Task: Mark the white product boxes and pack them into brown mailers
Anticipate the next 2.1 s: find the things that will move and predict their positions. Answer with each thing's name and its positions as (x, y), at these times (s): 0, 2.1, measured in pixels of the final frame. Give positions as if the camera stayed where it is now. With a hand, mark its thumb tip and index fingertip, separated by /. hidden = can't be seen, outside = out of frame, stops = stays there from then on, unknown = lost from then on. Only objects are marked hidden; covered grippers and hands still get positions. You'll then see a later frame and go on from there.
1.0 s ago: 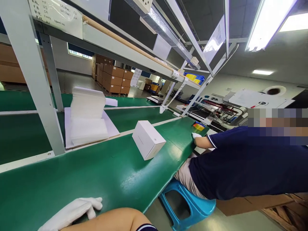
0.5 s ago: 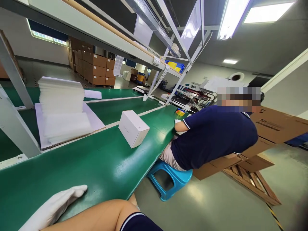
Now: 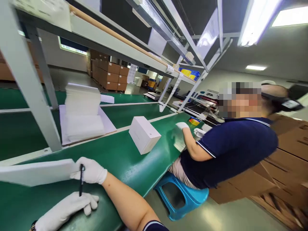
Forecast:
left hand: (89, 196)/(89, 213) (100, 201)/(103, 196)

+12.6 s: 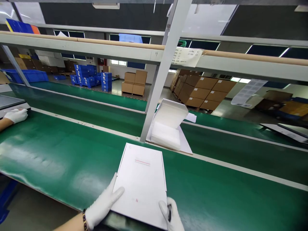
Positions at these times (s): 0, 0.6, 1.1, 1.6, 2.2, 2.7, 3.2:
black marker pen: hidden (157, 175) (197, 201) (199, 170) (188, 167) (189, 167) (117, 206)
white product box with brown interior: (141, 184) (144, 149) (144, 174) (149, 197) (150, 198) (149, 198) (157, 192)
left hand: (122, 188)/(120, 170) (129, 161)/(129, 147) (122, 173)/(124, 158) (142, 171)/(144, 186) (139, 173)/(142, 188) (139, 174)/(142, 188) (132, 166)/(134, 168)

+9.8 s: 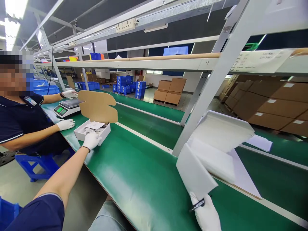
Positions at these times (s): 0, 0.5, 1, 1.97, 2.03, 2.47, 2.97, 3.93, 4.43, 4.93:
black marker pen: (196, 205) (179, 215) (189, 201) (201, 211) (202, 212) (194, 209) (191, 197) (283, 212) outside outside
white foam sheet: (195, 173) (156, 178) (170, 185) (178, 185) (178, 185) (178, 184) (177, 186) (177, 184) hidden hidden
white product box with brown interior: (93, 131) (152, 188) (170, 193) (174, 191) (175, 191) (175, 191) (174, 192) (177, 189) (179, 202) (173, 210)
left hand: (102, 137)/(99, 135) (131, 170)/(133, 174) (158, 177)/(158, 165) (171, 179)/(168, 165) (167, 173)/(165, 160) (165, 175)/(165, 170) (175, 180)/(166, 172) (164, 145)/(168, 141) (161, 179)/(166, 172) (152, 193)/(148, 174)
right hand: (189, 193)/(193, 194) (178, 211)/(168, 197) (178, 194)/(184, 176) unknown

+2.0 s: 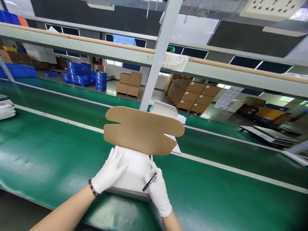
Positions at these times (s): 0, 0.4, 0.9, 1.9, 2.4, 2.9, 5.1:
black marker pen: (150, 182) (146, 182) (144, 173) (185, 161) (174, 190) (163, 220) (201, 183)
white product box with brown interior: (131, 175) (132, 175) (132, 176) (131, 174) (134, 184) (131, 192) (142, 195)
left hand: (124, 162)/(123, 151) (123, 165)/(123, 160) (131, 166)/(125, 161) (119, 138)/(124, 132) (117, 171)/(123, 162) (111, 188)/(108, 170) (133, 173)/(130, 185)
right hand: (147, 174)/(148, 172) (143, 175)/(146, 163) (142, 171)/(144, 159) (182, 147)/(169, 153) unknown

